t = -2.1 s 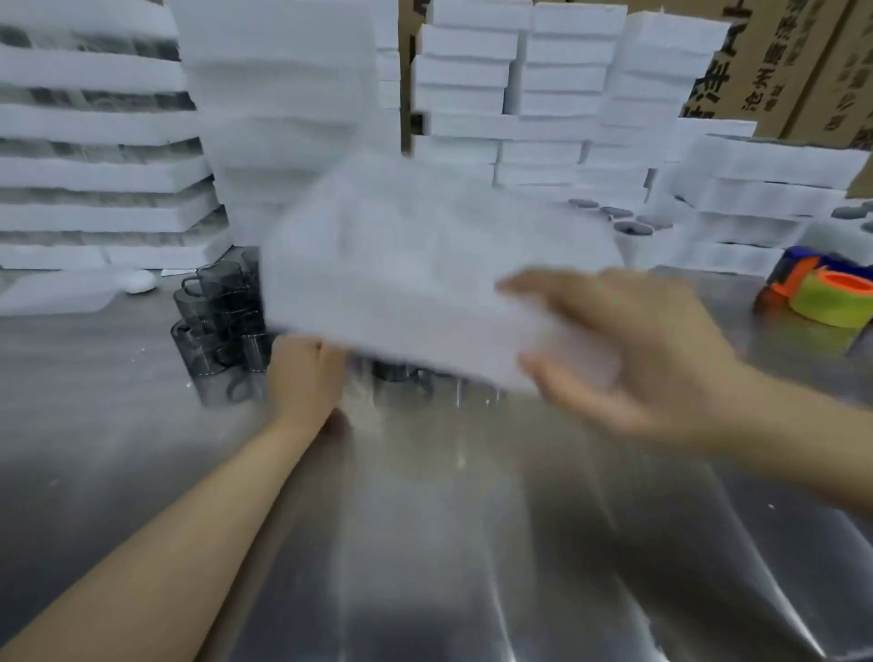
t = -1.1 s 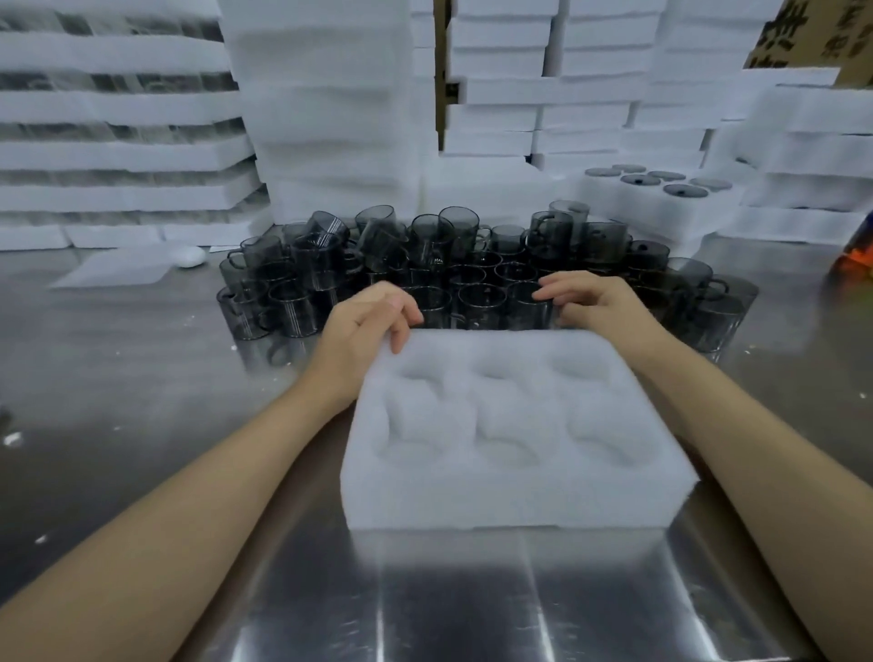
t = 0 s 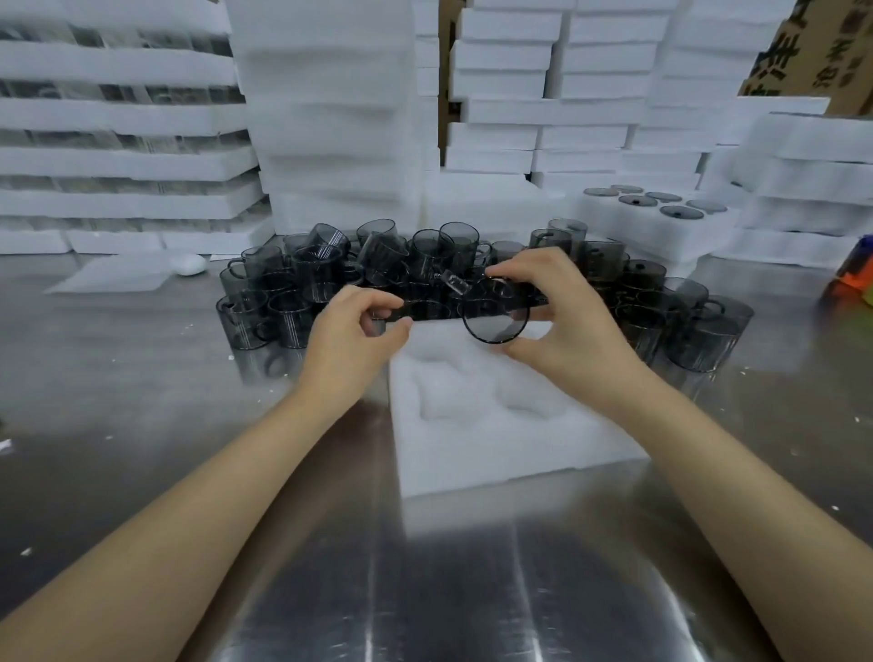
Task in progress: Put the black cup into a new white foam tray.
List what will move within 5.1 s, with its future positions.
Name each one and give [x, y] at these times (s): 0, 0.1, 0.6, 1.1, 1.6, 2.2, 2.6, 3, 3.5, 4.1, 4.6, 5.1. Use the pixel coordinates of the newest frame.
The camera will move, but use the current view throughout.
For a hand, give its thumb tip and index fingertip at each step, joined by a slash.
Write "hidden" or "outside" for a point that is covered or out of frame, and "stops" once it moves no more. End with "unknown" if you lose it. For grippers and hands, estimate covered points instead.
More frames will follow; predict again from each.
smoky black glass cup: [494, 306] [492, 305] [496, 310] [500, 315] [523, 300] [496, 296] [431, 323] [425, 347] [427, 347] stops
smoky black glass cup: [319, 274] [319, 274] [319, 274] [319, 274] [319, 274] [319, 274] [319, 274] [319, 274] [318, 276] [420, 272] [448, 286] [447, 289]
left hand: [405, 317]/[403, 305] [407, 321]/[407, 318] [403, 332]/[409, 316] [404, 332]/[410, 318] [403, 330]/[410, 318] [402, 330]/[409, 318] [388, 315]/[408, 315] [340, 319]/[340, 282] [334, 298]/[323, 252] [424, 286]/[416, 291] [411, 297]/[409, 262] [402, 294]/[416, 259]
right hand: [491, 339]/[489, 269] [492, 342]/[486, 271] [498, 344]/[480, 275] [490, 332]/[494, 269] [541, 301]/[513, 243] [502, 326]/[490, 297] [419, 345]/[411, 279] [398, 367]/[397, 315] [408, 368]/[401, 315] [421, 320]/[455, 225] [446, 327]/[452, 247] [426, 319]/[443, 251]

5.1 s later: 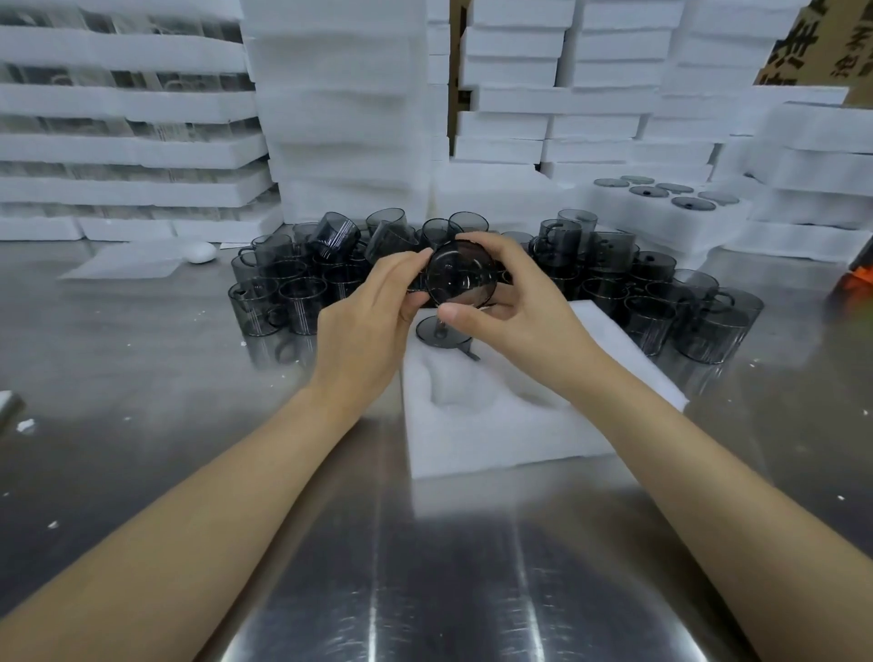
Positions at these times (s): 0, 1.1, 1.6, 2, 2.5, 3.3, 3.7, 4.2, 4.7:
smoky black glass cup: [458, 277] [447, 361] [450, 377] [453, 391] [461, 385] stops
smoky black glass cup: [303, 306] [303, 306] [303, 306] [306, 308] [345, 307] [443, 293] [457, 298] [526, 265] [534, 279]
left hand: [414, 282]/[427, 248] [380, 273]/[399, 277] [358, 293]/[351, 284] [361, 322]/[353, 291] [374, 310]/[326, 271] [445, 314]/[429, 226] [452, 318]/[442, 236] [432, 303]/[393, 232] [425, 299]/[404, 244]
right hand: [438, 306]/[455, 239] [406, 360]/[436, 340] [417, 386]/[390, 329] [412, 429]/[389, 330] [502, 246]/[468, 241] [452, 335]/[452, 251] [436, 332]/[452, 254] [541, 264]/[527, 255] [536, 308]/[531, 287]

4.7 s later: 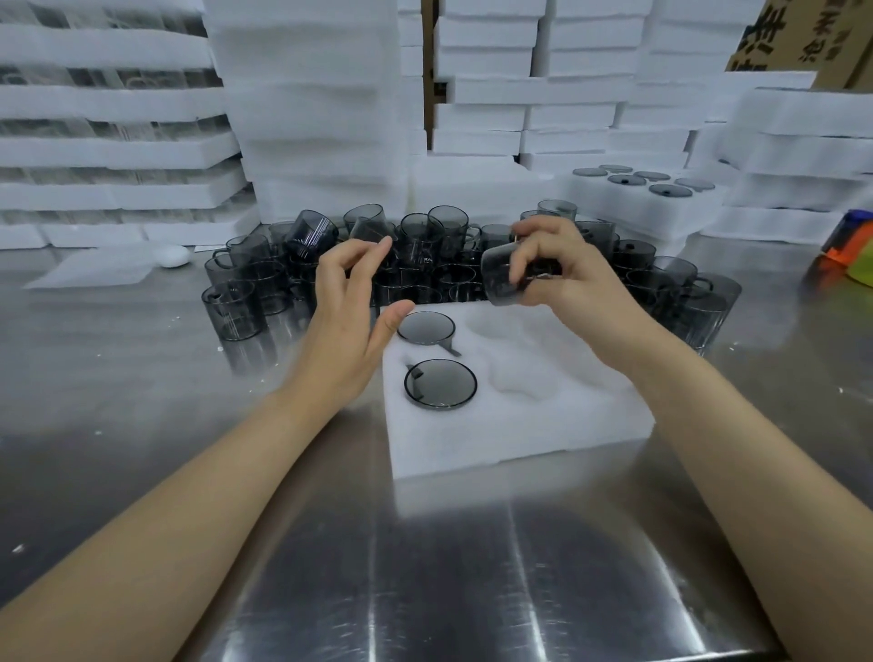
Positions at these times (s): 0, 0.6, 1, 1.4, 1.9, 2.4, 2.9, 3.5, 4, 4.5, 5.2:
smoky black glass cup: [513, 272] [492, 301] [492, 306] [496, 315] [489, 323] stops
smoky black glass cup: [630, 308] [630, 308] [630, 308] [630, 308] [632, 311] [634, 314] [591, 244] [528, 263] [515, 267] [502, 277] [430, 304]
left hand: [404, 296]/[381, 240] [400, 296]/[388, 250] [399, 293]/[396, 262] [397, 293]/[402, 270] [402, 304]/[410, 342] [380, 291]/[398, 335] [380, 292]/[404, 327] [380, 291]/[405, 327] [381, 292]/[405, 318] [457, 287]/[459, 247] [457, 308]/[450, 277]
right hand: [517, 301]/[511, 280] [495, 318]/[470, 247] [516, 310]/[459, 259] [472, 336]/[457, 289] [537, 272]/[525, 264] [632, 316]/[648, 301] [600, 199]/[583, 236] [503, 297]/[515, 245] [497, 296]/[499, 220] [469, 313]/[486, 228] [458, 320]/[438, 260]

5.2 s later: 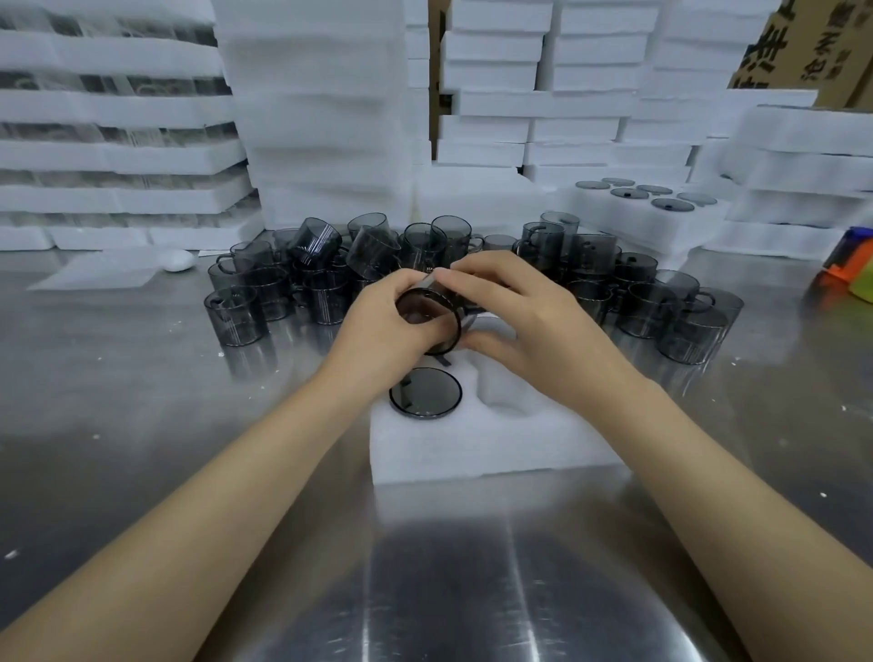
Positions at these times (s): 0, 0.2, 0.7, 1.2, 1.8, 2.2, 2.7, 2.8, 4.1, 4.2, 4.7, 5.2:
smoky black glass cup: [432, 315] [429, 319] [441, 334] [486, 283] [468, 298] [477, 287] [472, 291] [469, 296] [554, 323] [555, 323] [560, 324] [558, 331]
left hand: [459, 319]/[453, 288] [447, 327]/[449, 291] [436, 322]/[459, 305] [352, 261]/[373, 301] [400, 235]/[469, 281] [372, 236]/[401, 266] [400, 243]/[467, 279] [399, 242]/[473, 284] [365, 279]/[397, 294] [369, 282]/[400, 296] [370, 284]/[402, 301] [372, 285]/[404, 304]
right hand: [460, 331]/[441, 270] [459, 333]/[441, 274] [458, 335]/[426, 287] [485, 316]/[485, 246] [463, 321]/[472, 245] [480, 321]/[484, 241] [452, 332]/[472, 246] [452, 334]/[467, 248] [533, 335]/[525, 275] [535, 339]/[523, 278] [558, 341]/[528, 304] [624, 284]/[602, 269]

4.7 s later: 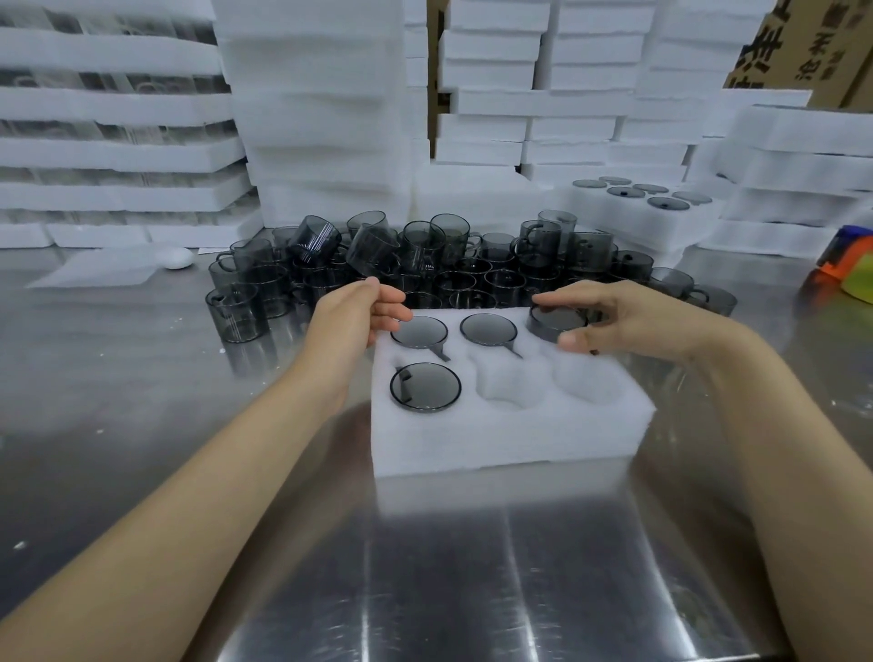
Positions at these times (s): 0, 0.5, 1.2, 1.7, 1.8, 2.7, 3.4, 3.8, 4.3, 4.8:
smoky black glass cup: hidden hidden [600, 245] [509, 250] [498, 263] [498, 304] [497, 315] [515, 366] [512, 375] [509, 383]
left hand: [371, 281]/[402, 297] [372, 282]/[403, 300] [373, 282]/[405, 301] [374, 286]/[405, 302] [374, 286]/[405, 302] [376, 285]/[406, 303] [376, 285]/[407, 303] [377, 286]/[407, 303] [376, 286]/[408, 305] [292, 313]/[270, 283]
right hand: [555, 336]/[526, 301] [620, 281]/[598, 267] [602, 261]/[604, 255] [496, 288]/[525, 210] [495, 298]/[509, 222] [483, 294]/[488, 258] [510, 339]/[501, 299] [517, 390]/[461, 328] [472, 332]/[434, 291] [447, 387]/[409, 333]

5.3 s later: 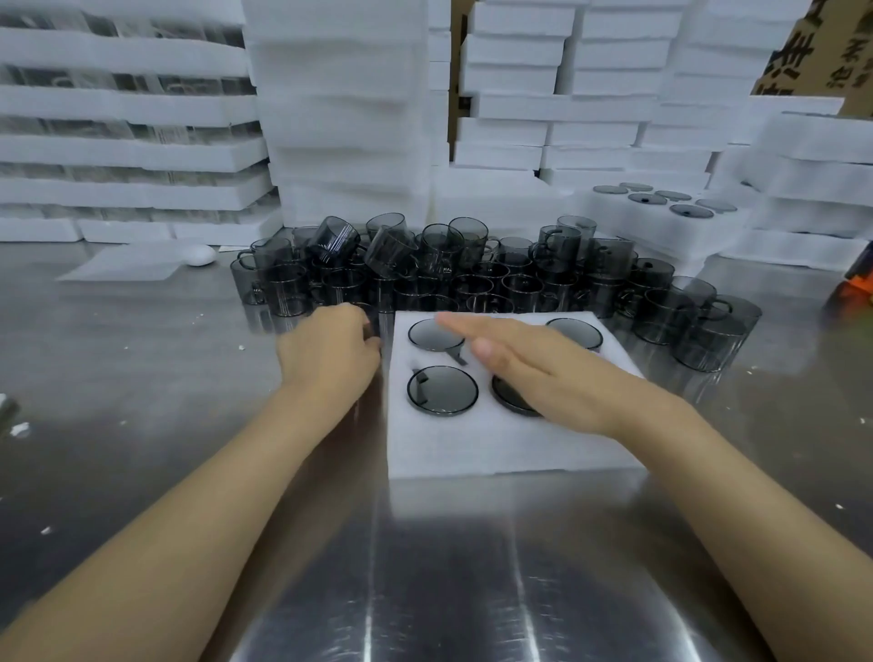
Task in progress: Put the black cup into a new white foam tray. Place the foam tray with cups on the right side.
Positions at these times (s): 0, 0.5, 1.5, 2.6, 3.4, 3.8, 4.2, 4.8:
white foam tray with six pockets: [524, 392] [524, 392] [524, 392] [524, 392] [524, 392] [530, 381] [683, 84] [666, 184]
smoky black glass cup: [442, 390] [442, 390] [442, 390] [442, 390] [442, 390] [459, 357] hidden hidden
smoky black glass cup: [574, 333] [574, 333] [574, 333] [574, 333] [574, 333] [577, 315] hidden hidden
smoky black glass cup: [525, 390] [525, 390] [525, 390] [525, 390] [525, 390] [544, 352] hidden hidden
smoky black glass cup: [341, 328] [477, 290] [530, 287] [610, 375] hidden hidden hidden hidden
left hand: [365, 329]/[361, 334] [479, 321]/[464, 295] [495, 322]/[483, 288] [443, 291]/[457, 301] [372, 285]/[402, 293] [384, 298]/[404, 314] [401, 302]/[414, 303] [408, 305]/[418, 299]
right hand: [472, 340]/[433, 313] [490, 332]/[492, 246] [545, 299]/[514, 255] [578, 256]/[554, 273] [491, 449]/[496, 402] [549, 414]/[523, 359] [716, 118]/[734, 50] [676, 188]/[659, 168]

